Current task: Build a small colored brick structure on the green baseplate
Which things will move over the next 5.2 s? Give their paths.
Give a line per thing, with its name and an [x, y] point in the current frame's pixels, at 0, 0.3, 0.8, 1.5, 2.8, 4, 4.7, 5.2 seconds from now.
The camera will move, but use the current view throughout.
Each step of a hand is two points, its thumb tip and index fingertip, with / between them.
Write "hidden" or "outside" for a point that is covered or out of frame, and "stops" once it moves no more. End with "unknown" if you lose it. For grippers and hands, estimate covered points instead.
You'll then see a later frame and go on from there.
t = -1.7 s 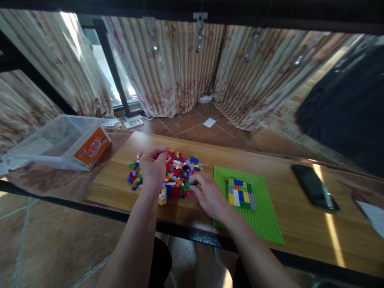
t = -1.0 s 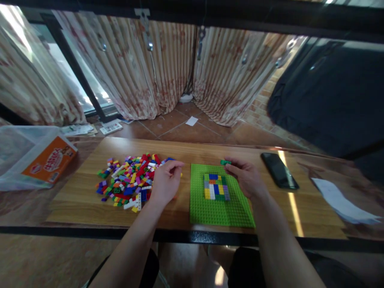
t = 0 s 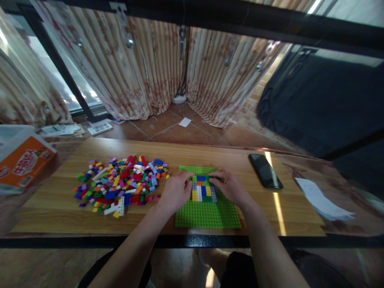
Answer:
dark blue brick: [158, 162] [158, 162] [158, 162] [158, 162] [158, 163] [179, 160] [205, 173] [195, 180]
left hand: [190, 182]/[195, 177] [192, 183]/[198, 179] [192, 184]/[197, 180] [207, 190]/[207, 177] [151, 160]/[156, 151] [177, 162]/[180, 161] [190, 173]/[193, 172] [189, 179]/[192, 175]
right hand: [210, 179]/[206, 177] [210, 180]/[205, 178] [210, 179]/[205, 177] [211, 175]/[207, 179] [211, 177]/[207, 172] [215, 167]/[211, 165] [207, 176]/[204, 174] [198, 183]/[198, 183]

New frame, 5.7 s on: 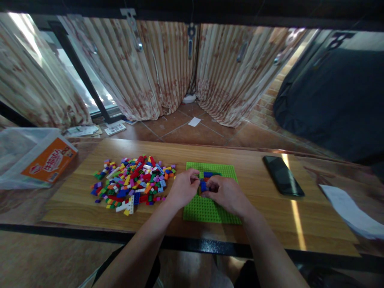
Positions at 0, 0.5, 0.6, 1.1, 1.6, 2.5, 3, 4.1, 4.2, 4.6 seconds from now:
left hand: [197, 181]/[202, 175] [197, 181]/[202, 175] [197, 181]/[202, 174] [197, 183]/[201, 176] [198, 181]/[200, 175] [198, 181]/[200, 180] [198, 179]/[201, 182] [203, 176]/[200, 181] [201, 175]/[200, 182] [173, 167]/[177, 169]
right hand: [203, 192]/[207, 192] [205, 188]/[206, 190] [205, 188]/[206, 189] [204, 188]/[204, 187] [205, 188]/[203, 187] [205, 184]/[200, 181] [208, 179]/[202, 178] [210, 176]/[205, 175] [208, 176]/[204, 175] [204, 177]/[201, 175]

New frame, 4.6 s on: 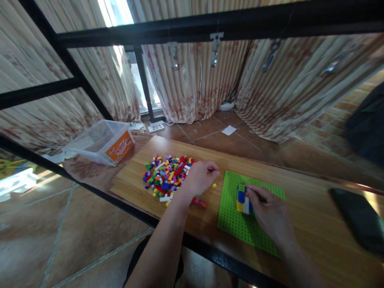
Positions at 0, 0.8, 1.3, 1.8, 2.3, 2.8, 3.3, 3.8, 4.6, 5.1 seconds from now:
small red brick: hidden [196, 169] [247, 193] [254, 193] [248, 194] stops
left hand: [217, 173]/[220, 175] [198, 171]/[196, 174] [248, 198]/[246, 193] [240, 190]/[241, 188] [237, 193]/[242, 193] [237, 194]/[241, 190] [239, 196]/[241, 192] [238, 196]/[241, 192] [239, 196]/[240, 193] [242, 199]/[239, 201]
right hand: [249, 191]/[243, 187] [262, 188]/[256, 185] [251, 201]/[246, 188] [253, 198]/[249, 191] [248, 196]/[244, 188] [253, 189]/[250, 184] [248, 188]/[246, 186] stops

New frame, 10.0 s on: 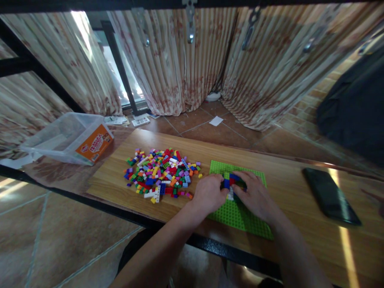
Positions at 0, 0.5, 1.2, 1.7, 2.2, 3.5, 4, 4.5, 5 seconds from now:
left hand: [226, 189]/[224, 188] [226, 189]/[223, 189] [225, 189]/[223, 189] [225, 189]/[223, 189] [225, 189]/[223, 188] [235, 197]/[236, 179] [239, 201]/[237, 180] [234, 190]/[234, 191] [191, 152]/[194, 155]
right hand: [234, 184]/[230, 174] [234, 184]/[230, 174] [234, 184]/[231, 174] [234, 183]/[231, 174] [234, 184]/[231, 174] [245, 179]/[239, 177] [243, 180]/[234, 177] [241, 180]/[235, 177] [206, 185]/[199, 181]

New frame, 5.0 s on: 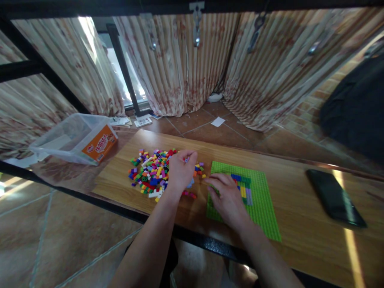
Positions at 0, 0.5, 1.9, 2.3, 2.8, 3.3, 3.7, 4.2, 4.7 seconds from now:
long light blue brick: hidden hidden [190, 166] [189, 169] [189, 179] [188, 178] [227, 170] [248, 181] [241, 181]
left hand: [195, 153]/[198, 156] [193, 156]/[196, 159] [168, 149]/[172, 152] [155, 146]/[158, 149] [148, 146]/[152, 149] [167, 152]/[170, 155] [203, 166]/[205, 168] [227, 179]/[230, 180] [229, 185]/[234, 176]
right hand: [210, 185]/[203, 182] [194, 185]/[187, 178] [192, 172]/[191, 166] [190, 172]/[189, 170] [192, 180]/[192, 179] [192, 180]/[189, 177] [230, 173]/[228, 170] [256, 182]/[250, 184] [248, 180]/[247, 182]

